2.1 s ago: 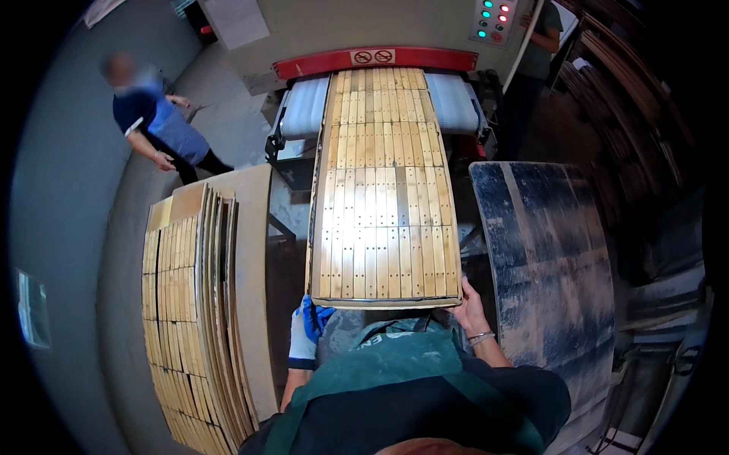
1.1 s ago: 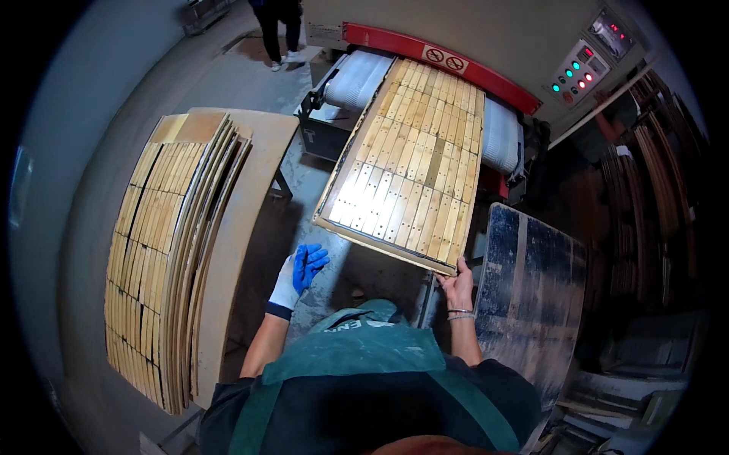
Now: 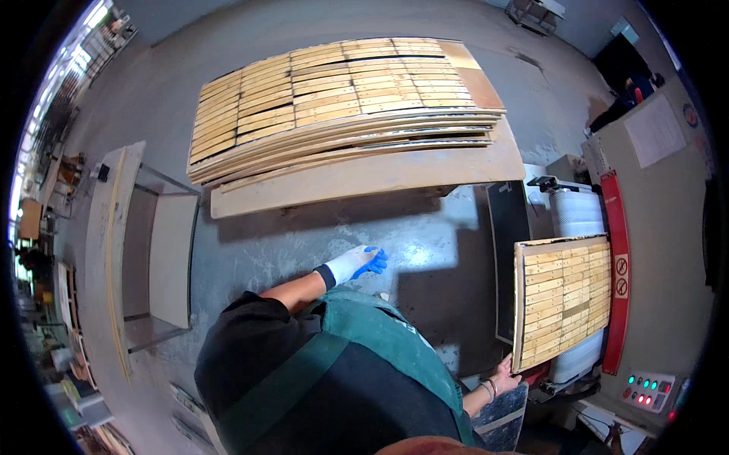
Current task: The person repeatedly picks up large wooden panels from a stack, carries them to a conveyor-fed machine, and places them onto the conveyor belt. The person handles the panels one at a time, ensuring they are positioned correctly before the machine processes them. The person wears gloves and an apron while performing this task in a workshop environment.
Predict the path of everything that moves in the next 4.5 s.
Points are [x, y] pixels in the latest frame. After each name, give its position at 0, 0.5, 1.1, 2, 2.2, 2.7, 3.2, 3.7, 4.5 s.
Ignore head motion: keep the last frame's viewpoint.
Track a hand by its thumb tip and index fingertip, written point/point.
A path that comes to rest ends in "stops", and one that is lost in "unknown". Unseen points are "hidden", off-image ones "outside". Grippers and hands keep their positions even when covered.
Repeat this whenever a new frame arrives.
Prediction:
wooden slat panel: [569, 298] [572, 299] [593, 186] [593, 186] [593, 186] [593, 186] [593, 186] [593, 186] hidden
wooden slat panel: [325, 86] [325, 86] [325, 86] [307, 84] [311, 88] [317, 94] [316, 86] [325, 87] [334, 83]
left hand: [378, 249]/[385, 259] [325, 234]/[335, 243] [283, 189]/[298, 196] [182, 123]/[180, 127] [185, 105]/[183, 114] [200, 75]/[199, 89] [187, 75]/[197, 82] [182, 87]/[190, 92] [217, 44]/[219, 49]
right hand: [522, 376]/[521, 362] [532, 374]/[531, 354] [484, 221]/[475, 218] [489, 117]/[484, 123] [496, 128]/[491, 130] [477, 125]/[471, 124] [469, 139]/[466, 135] [471, 128]/[466, 124] [462, 164]/[457, 159]

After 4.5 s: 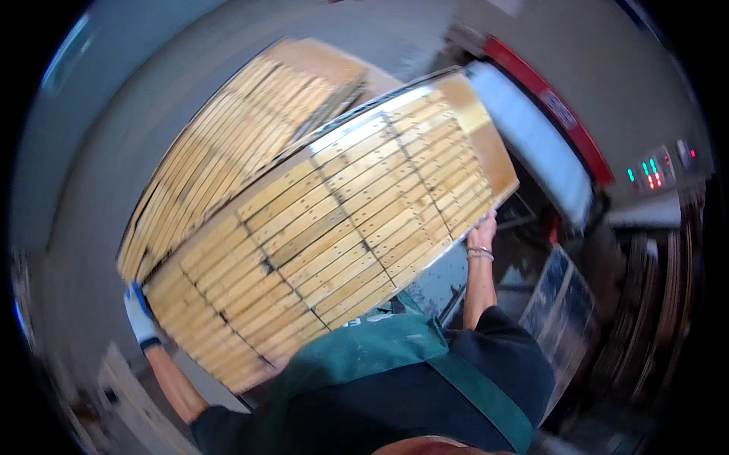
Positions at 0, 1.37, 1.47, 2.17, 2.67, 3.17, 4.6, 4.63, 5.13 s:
wooden slat panel: [325, 233] [286, 275] [281, 284] [228, 326] [226, 294] [224, 297] [290, 280] [292, 280] [312, 273]
left hand: [132, 285]/[137, 280] [155, 271]/[156, 270] [152, 265]/[158, 277] [156, 270]/[168, 282] [168, 286]/[182, 293] [171, 286]/[186, 293] [180, 299]/[191, 298] [180, 301]/[191, 300] [167, 322]/[177, 324]
right hand: [493, 207]/[482, 198] [442, 269]/[422, 250] [399, 303]/[376, 285] [303, 367]/[291, 358] [315, 371]/[307, 358] [302, 378]/[297, 364] [303, 379]/[302, 365] [303, 377]/[302, 364] [310, 373]/[309, 360]

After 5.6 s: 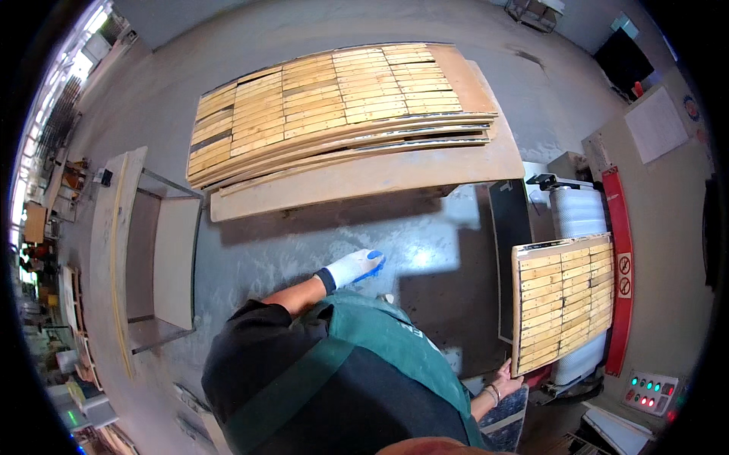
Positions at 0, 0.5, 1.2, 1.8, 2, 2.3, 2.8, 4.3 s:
wooden slat panel: [569, 300] [577, 304] [588, 181] [588, 181] [588, 181] [588, 181] [588, 181] hidden
wooden slat panel: [313, 94] [313, 94] [313, 94] [320, 104] [315, 112] [325, 115] [325, 128] [328, 132]
left hand: [381, 258]/[381, 265] [347, 248]/[349, 248] [292, 207]/[300, 209] [181, 208]/[175, 201] [173, 152]/[170, 153] [184, 102]/[183, 110] [194, 82]/[192, 96] [194, 68]/[195, 71]
right hand: [524, 375]/[523, 362] [534, 377]/[532, 362] [494, 173]/[487, 175] [475, 122]/[473, 127] [487, 123]/[482, 130] [481, 132]/[474, 129] [468, 135]/[459, 132] [449, 148]/[443, 144]

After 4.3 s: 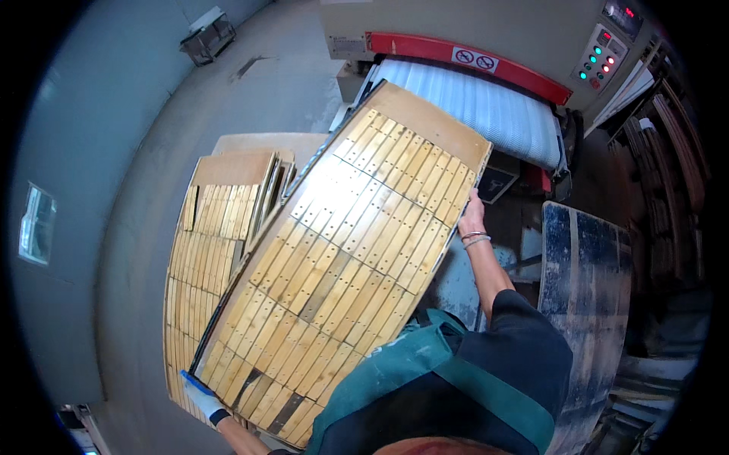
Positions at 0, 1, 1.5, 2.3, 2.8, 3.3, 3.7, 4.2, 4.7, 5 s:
wooden slat panel: [336, 262] [351, 256] [322, 306] [281, 343] [273, 347] [278, 355] [308, 338] [320, 332] [329, 329] [335, 313]
left hand: [185, 373]/[184, 367] [204, 351]/[212, 364] [209, 353]/[224, 353] [224, 368]/[243, 369] [236, 362]/[255, 361] [238, 361]/[256, 357] [248, 367]/[263, 363] [254, 378]/[266, 375] [246, 390]/[256, 385] [237, 394]/[247, 389]
right hand: [473, 185]/[459, 184] [398, 359]/[371, 372] [343, 421]/[329, 413] [366, 416]/[359, 404] [377, 403]/[371, 392] [381, 396]/[375, 384] [384, 389]/[379, 378] [392, 383]/[386, 368] [401, 387]/[389, 374] [407, 385]/[397, 368]

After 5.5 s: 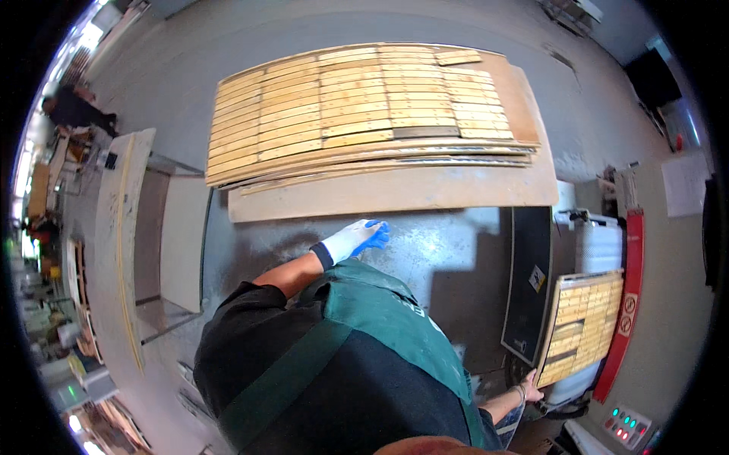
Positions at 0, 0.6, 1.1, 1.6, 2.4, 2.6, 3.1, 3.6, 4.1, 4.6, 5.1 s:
stack of black slats: [111, 160] [111, 160] [111, 160] [111, 160] [111, 160] [111, 160] [111, 160] [111, 160] [116, 116] [116, 135] [110, 140]
left hand: [379, 224]/[387, 231] [339, 188]/[350, 192] [358, 89]/[358, 78] [412, 55]/[402, 38] [382, 48]/[377, 36] [283, 50]/[281, 40] [125, 147]/[124, 141] [79, 149]/[86, 147] [90, 121]/[97, 125] [89, 136]/[95, 135] [85, 137]/[92, 134]
right hand: [545, 393]/[547, 376] [525, 242]/[523, 237] [460, 63]/[465, 55] [444, 65]/[457, 55] [454, 74]/[462, 65] [462, 61]/[468, 58] [251, 30]/[255, 34] [142, 62]/[141, 73] [94, 105]/[102, 111] [98, 126]/[106, 126] [96, 135]/[108, 132]

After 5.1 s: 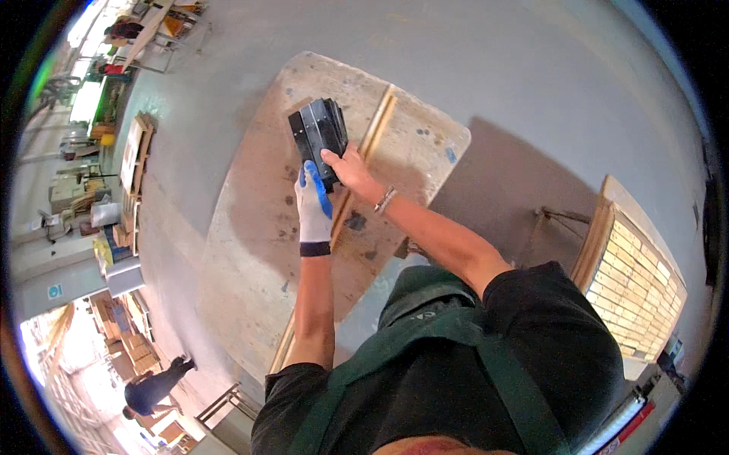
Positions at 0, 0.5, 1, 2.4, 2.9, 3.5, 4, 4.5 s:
wooden slat panel: [636, 284] [636, 284] [636, 284] [624, 318] [628, 312] [632, 311] [633, 324] [627, 312]
stack of black slats: [320, 139] [388, 179] [394, 170] [509, 223] stops
single black slat: hidden hidden hidden [649, 357] [662, 302] [663, 310] stops
left hand: [309, 165]/[323, 157] [373, 204]/[366, 196] [364, 189]/[364, 177] [585, 237]/[571, 228] [583, 234]/[568, 224] [600, 232]/[582, 223] [602, 214]/[579, 204] [591, 209]/[566, 209]
right hand: [325, 154]/[345, 148] [391, 206]/[409, 210] [407, 190]/[417, 197] [642, 365]/[642, 361] [664, 306]/[665, 300] [659, 326]/[664, 321] [634, 368]/[628, 370] [625, 374]/[619, 372]

